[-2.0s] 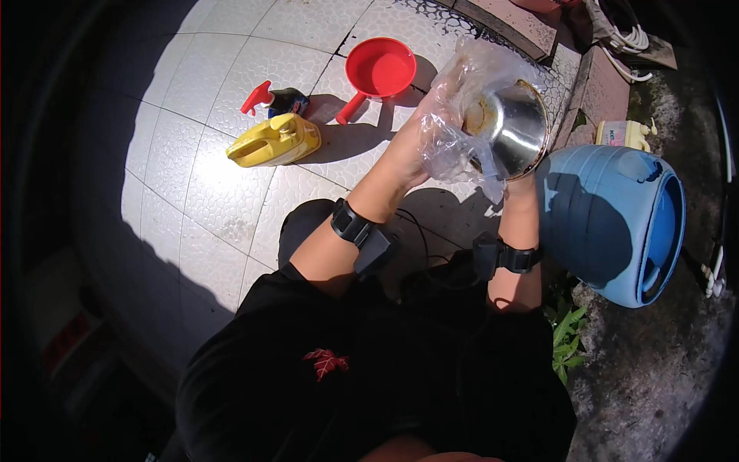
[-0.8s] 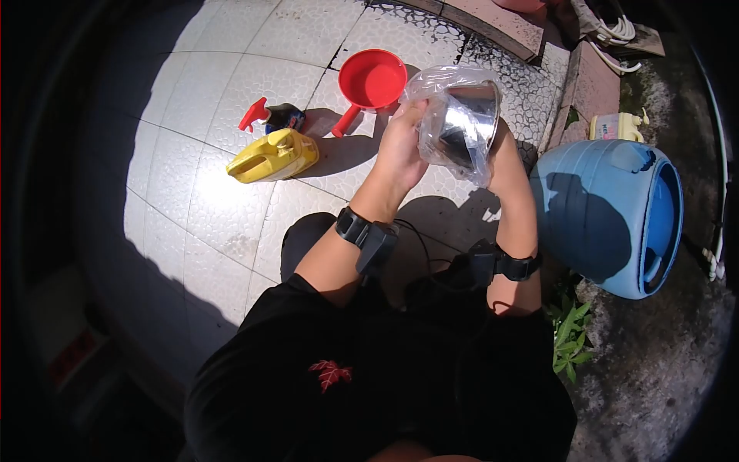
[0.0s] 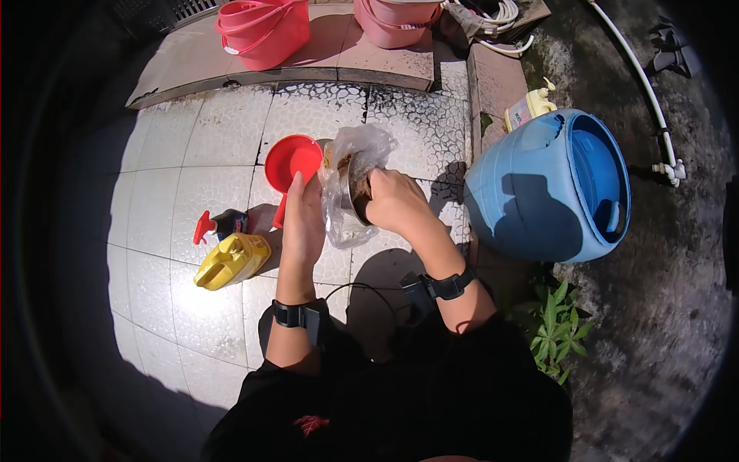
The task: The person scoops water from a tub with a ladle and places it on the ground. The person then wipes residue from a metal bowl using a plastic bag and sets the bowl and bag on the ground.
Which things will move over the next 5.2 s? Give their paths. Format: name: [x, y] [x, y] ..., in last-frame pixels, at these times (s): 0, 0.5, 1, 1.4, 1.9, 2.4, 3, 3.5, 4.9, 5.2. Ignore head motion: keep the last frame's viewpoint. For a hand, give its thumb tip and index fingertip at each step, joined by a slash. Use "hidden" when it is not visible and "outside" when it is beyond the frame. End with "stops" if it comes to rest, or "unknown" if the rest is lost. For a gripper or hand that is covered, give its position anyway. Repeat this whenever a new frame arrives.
metal bowl: [346, 185] [354, 213] [359, 201] [328, 187] [318, 188] [324, 196] [303, 182] [299, 179] [317, 191] [346, 193]
clear plastic bag: [352, 173] [355, 201] [354, 183] [364, 158] [328, 164] [327, 178] [333, 165] [335, 160] [356, 180] [382, 177]
left hand: [299, 172]/[332, 158] [354, 214]/[345, 169] [334, 205]/[342, 174] [288, 191]/[322, 166] [321, 189]/[306, 154] [308, 184]/[305, 159] [272, 181]/[294, 159] [263, 178]/[288, 157] [288, 172]/[313, 161] [320, 175]/[344, 174]
right hand: [372, 198]/[375, 189] [374, 221]/[376, 211] [374, 211]/[375, 183] [398, 158]/[396, 136] [344, 187]/[339, 169] [341, 200]/[332, 180] [383, 160]/[368, 142] [396, 151]/[381, 137] [425, 145]/[415, 144] [440, 140]/[430, 133]

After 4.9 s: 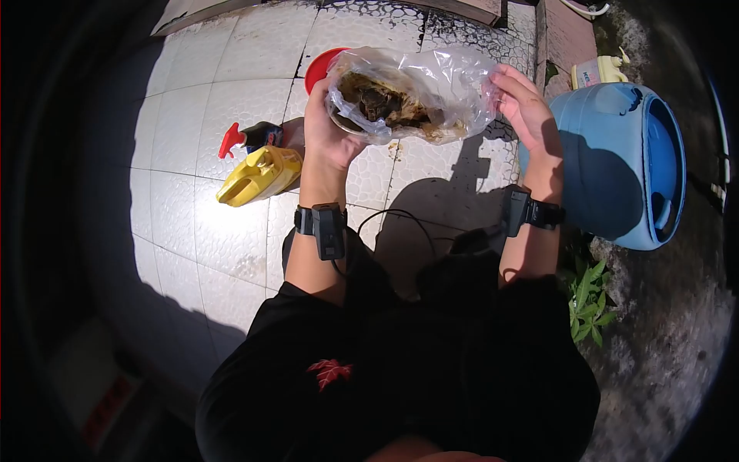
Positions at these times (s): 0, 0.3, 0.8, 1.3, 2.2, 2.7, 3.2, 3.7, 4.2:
metal bowl: [367, 102] [400, 107] [432, 124] [466, 115] [437, 121] [435, 125] [435, 121] stops
clear plastic bag: [416, 95] [446, 97] [467, 112] [482, 109] [462, 116] [462, 119] [460, 113] [459, 107] [466, 108]
red plastic ladle: [321, 68] [321, 68] [321, 68] [321, 68] [321, 68] [321, 68] [381, 67] [410, 63] [497, 84]
left hand: [334, 76]/[365, 67] [372, 85]/[399, 88] [393, 107]/[416, 117] [418, 117]/[417, 124] [413, 111]/[409, 110] [352, 102]/[328, 100] [346, 119]/[342, 126] [340, 126]/[335, 131] [351, 142]/[348, 138]
right hand: [501, 72]/[488, 69] [520, 70]/[508, 61] [538, 71]/[522, 59] [539, 79]/[526, 65] [513, 97]/[507, 96] [514, 100]/[509, 100] [511, 95]/[505, 94] [504, 82]/[498, 81] [501, 78]/[496, 78]

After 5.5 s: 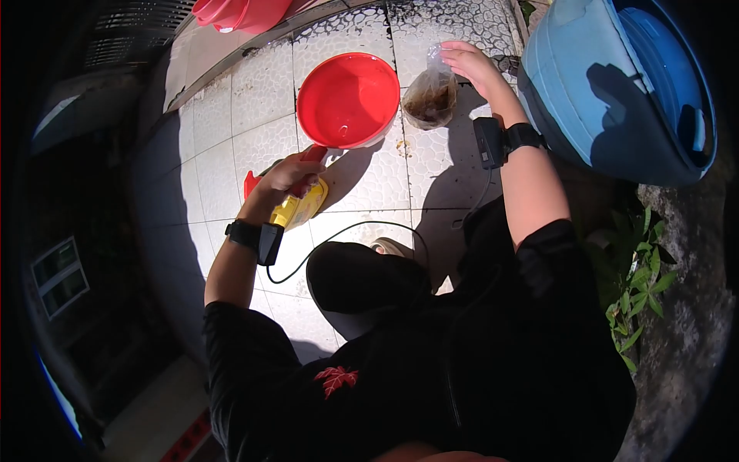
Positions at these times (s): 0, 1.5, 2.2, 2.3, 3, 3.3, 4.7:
clear plastic bag: [432, 90] [426, 89] [444, 105] [444, 105] [418, 121] [415, 116] [413, 112]
red plastic ladle: [348, 103] [334, 112] [354, 110] [357, 109] [341, 108] [334, 113] [323, 130]
left hand: [325, 168]/[324, 166] [318, 175]/[317, 175] [324, 165]/[321, 165] [327, 164]/[323, 163] [327, 164]/[326, 165] [337, 160]/[334, 162] [373, 121]/[376, 123]
right hand: [447, 51]/[443, 48] [415, 130]/[418, 124] [403, 154]/[401, 148] [402, 153]/[400, 147] [439, 113]/[444, 107] [426, 105]/[442, 100] [452, 97]/[453, 100]

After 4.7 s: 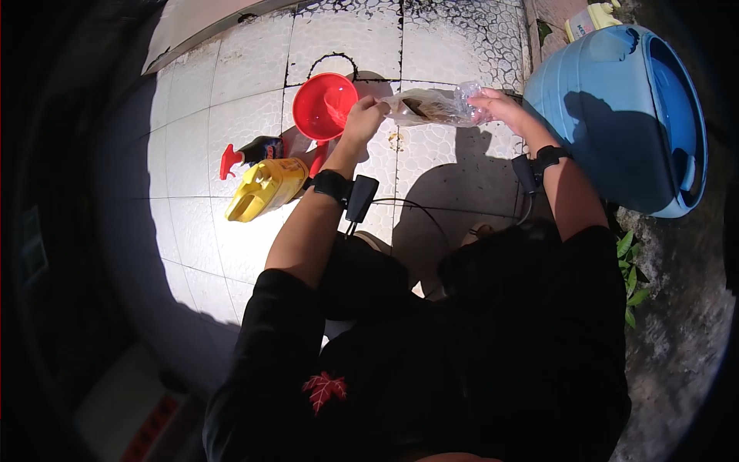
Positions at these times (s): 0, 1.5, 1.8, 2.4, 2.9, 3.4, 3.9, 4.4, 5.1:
clear plastic bag: [433, 107] [433, 109] [431, 112] [429, 110] [435, 110] [439, 111] [446, 112] stops
red plastic ladle: [324, 109] [324, 109] [324, 109] [326, 109] [329, 109] [333, 114] [358, 120] [358, 118] [368, 119]
left hand: [386, 108]/[387, 111] [379, 122]/[387, 124] [346, 124]/[350, 131] [332, 145]/[330, 150] [329, 149]/[325, 153] [313, 167]/[307, 170] [323, 176]/[319, 175] [320, 174]/[314, 175] [322, 169]/[315, 168]
right hand: [471, 100]/[469, 103] [479, 86]/[476, 91] [475, 84]/[471, 88] [478, 78]/[471, 82] [482, 76]/[471, 81] [483, 71]/[469, 77] [483, 71]/[471, 74] stops

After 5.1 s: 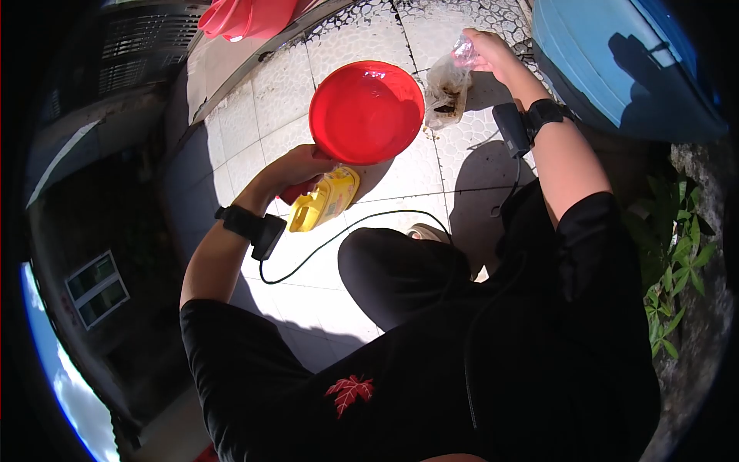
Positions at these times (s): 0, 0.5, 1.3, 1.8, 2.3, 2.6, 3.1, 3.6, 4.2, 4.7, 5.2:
clear plastic bag: [448, 84] [441, 81] [435, 76] [442, 71] [441, 71] [445, 79] [447, 77] [436, 81] [428, 106] [430, 118] [421, 112]
red plastic ladle: [365, 114] [361, 111] [351, 126] stops
left hand: [333, 168]/[329, 168] [350, 163]/[348, 164] [361, 158]/[355, 165] [456, 93]/[446, 106] [426, 107]/[427, 107] [423, 98]/[409, 105] [446, 103]/[438, 102] [416, 108]/[416, 116] [388, 109]/[398, 114] [396, 118]/[398, 124] [392, 111]/[395, 118]
right hand: [464, 32]/[457, 39] [463, 28]/[456, 34] [460, 25]/[457, 35] [463, 26]/[459, 35] [469, 27]/[465, 35] [473, 30]/[471, 41] [472, 31]/[469, 41] [460, 36]/[451, 52] [472, 90]/[479, 86] [442, 104]/[448, 97] [433, 105]/[451, 98]

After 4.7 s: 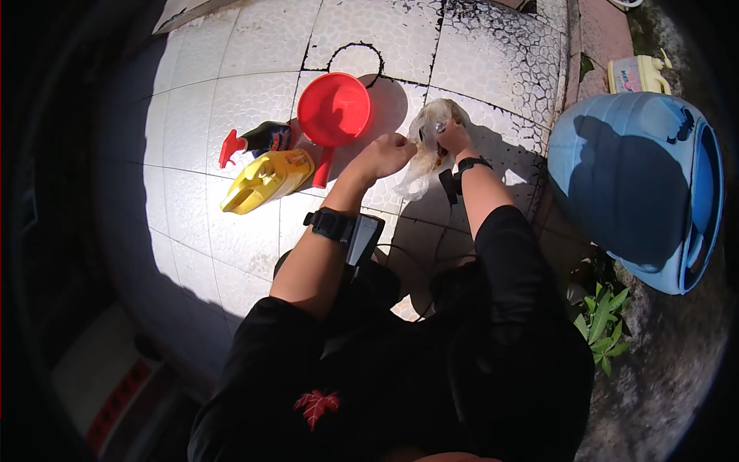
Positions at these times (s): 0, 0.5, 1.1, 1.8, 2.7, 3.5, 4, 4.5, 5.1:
metal bowl: [441, 125] [441, 125] [440, 136] [444, 131] [425, 142] [440, 125] [466, 140] [457, 156] [457, 156]
clear plastic bag: [430, 148] [426, 140] [416, 151] [426, 149] [446, 150] [467, 125] [485, 136] [466, 148] [466, 147]
left hand: [414, 148]/[407, 149] [416, 141]/[408, 144] [412, 134]/[412, 139] [417, 118]/[423, 127] [397, 109]/[405, 115] [429, 116]/[424, 114] [459, 140]/[456, 136] [441, 168]/[442, 165] [440, 167]/[439, 166]
right hand: [438, 132]/[446, 126] [432, 131]/[451, 131] [434, 117]/[427, 113] [451, 124]/[453, 117] [500, 146]/[493, 152] [476, 137]/[475, 134] [495, 137]/[499, 140] [494, 182]/[495, 177] [456, 162]/[470, 153]

